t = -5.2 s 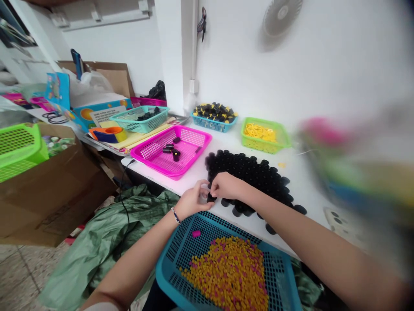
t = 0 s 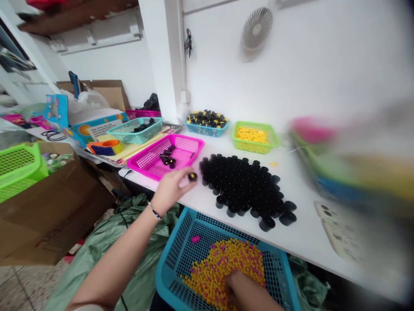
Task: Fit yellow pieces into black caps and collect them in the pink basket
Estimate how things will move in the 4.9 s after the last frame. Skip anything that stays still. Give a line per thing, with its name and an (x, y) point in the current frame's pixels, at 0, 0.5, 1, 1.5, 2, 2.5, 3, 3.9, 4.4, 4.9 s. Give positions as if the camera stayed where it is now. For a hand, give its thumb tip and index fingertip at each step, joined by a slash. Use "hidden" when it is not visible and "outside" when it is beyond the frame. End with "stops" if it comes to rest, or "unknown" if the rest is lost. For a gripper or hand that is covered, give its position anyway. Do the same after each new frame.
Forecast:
black cap: (192, 177) (161, 164) (161, 164) (161, 164) (161, 164) (161, 164) (161, 164) hidden hidden hidden
black cap: (206, 181) (207, 180) (201, 194) (203, 198) (204, 199) (205, 200) (206, 198) (173, 164) (159, 166) (159, 166)
black cap: hidden hidden hidden hidden hidden hidden hidden (207, 175) (204, 173) (201, 193)
small yellow piece: hidden hidden hidden hidden hidden hidden (203, 196) (175, 160) hidden hidden
left hand: (194, 183)/(192, 169) (203, 184)/(207, 176) (202, 200)/(205, 186) (203, 206)/(204, 195) (202, 206)/(201, 197) (202, 207)/(199, 183) (201, 206)/(202, 186) (180, 168)/(179, 156) (206, 177)/(207, 171) (200, 201)/(199, 179)

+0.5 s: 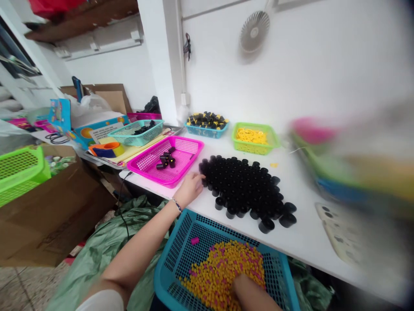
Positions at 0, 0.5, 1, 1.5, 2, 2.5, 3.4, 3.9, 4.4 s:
black cap: (205, 182) (200, 196) (202, 200) (203, 201) (204, 202) (205, 200) (172, 166) (158, 168) (158, 168)
black cap: hidden hidden hidden hidden hidden hidden (205, 177) (203, 175) (199, 195)
small yellow piece: hidden hidden hidden hidden hidden (201, 198) (173, 163) hidden hidden
left hand: (202, 186)/(206, 179) (200, 203)/(203, 188) (201, 208)/(203, 197) (201, 208)/(199, 199) (201, 210)/(198, 186) (200, 208)/(200, 188) (178, 170)/(177, 159) (204, 179)/(206, 173) (199, 203)/(197, 181)

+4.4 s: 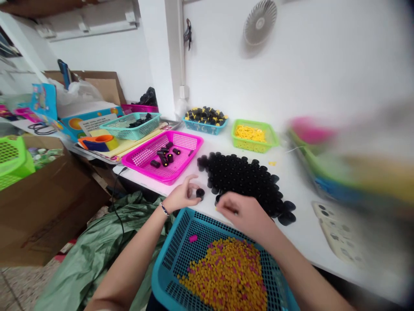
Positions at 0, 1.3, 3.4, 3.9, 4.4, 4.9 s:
black cap: (200, 193) (200, 194) (183, 146) stops
black cap: hidden hidden hidden (201, 173) (202, 194) (193, 194)
left hand: (199, 201)/(197, 178) (199, 202)/(197, 180) (207, 170)/(209, 156) (199, 181)/(205, 169) (205, 197)/(210, 187) (199, 199)/(193, 177)
right hand: (221, 209)/(218, 212) (198, 193)/(199, 191) unknown

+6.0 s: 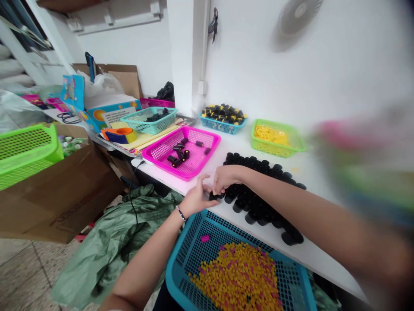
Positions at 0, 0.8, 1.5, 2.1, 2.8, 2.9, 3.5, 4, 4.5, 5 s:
left hand: (218, 204)/(210, 178) (219, 203)/(209, 176) (219, 204)/(209, 177) (219, 205)/(210, 178) (219, 205)/(211, 178) (220, 205)/(211, 178) (217, 205)/(211, 178) (216, 204)/(211, 178) (217, 204)/(212, 180) (221, 201)/(216, 197)
right hand: (216, 195)/(216, 194) (215, 193)/(213, 191) (239, 259)/(231, 253) unknown

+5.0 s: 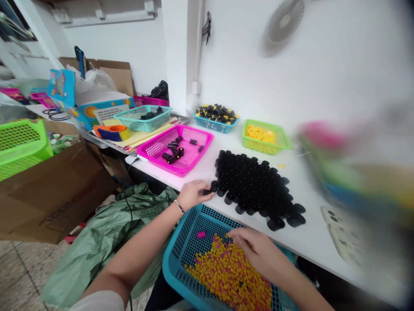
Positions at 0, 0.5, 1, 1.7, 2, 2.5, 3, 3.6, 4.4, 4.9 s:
black cap: (207, 192) (207, 188) (164, 155) stops
left hand: (214, 194)/(209, 191) (214, 190)/(212, 184) (220, 191)/(222, 177) (214, 198)/(209, 176) (214, 197)/(208, 175) (213, 198)/(206, 173) (215, 198)/(208, 174) (215, 198)/(206, 174) (215, 198)/(209, 176) (213, 195)/(207, 172)
right hand: (240, 237)/(229, 237) (247, 277)/(237, 269) (243, 265)/(239, 271) (214, 187)/(211, 190) (205, 185)/(206, 183) (211, 189)/(212, 190) (213, 190)/(213, 190) (214, 189)/(211, 191) (216, 188)/(214, 188) (213, 172)/(210, 171)

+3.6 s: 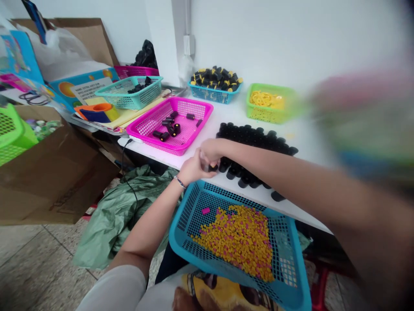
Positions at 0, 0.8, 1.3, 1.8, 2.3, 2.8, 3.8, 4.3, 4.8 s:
black cap: (213, 167) (212, 167) (212, 164) (196, 168) (201, 167) (203, 169) (206, 170) (195, 138) (165, 136)
small yellow piece: hidden hidden hidden hidden (205, 163) hidden hidden (199, 135) (168, 138)
left hand: (216, 175)/(205, 151) (216, 175)/(209, 152) (214, 172)/(206, 148) (199, 175)/(190, 153) (204, 173)/(196, 159) (205, 174)/(198, 160) (208, 175)/(206, 167) (205, 147)/(201, 128) (229, 179)/(228, 167)
right hand: (215, 166)/(212, 168) (216, 164)/(214, 165) (212, 147)/(209, 147) (209, 170)/(208, 168) (205, 164)/(204, 163) (204, 166)/(204, 166) (215, 147)/(213, 149) (259, 262)/(249, 260) (253, 258)/(251, 262)

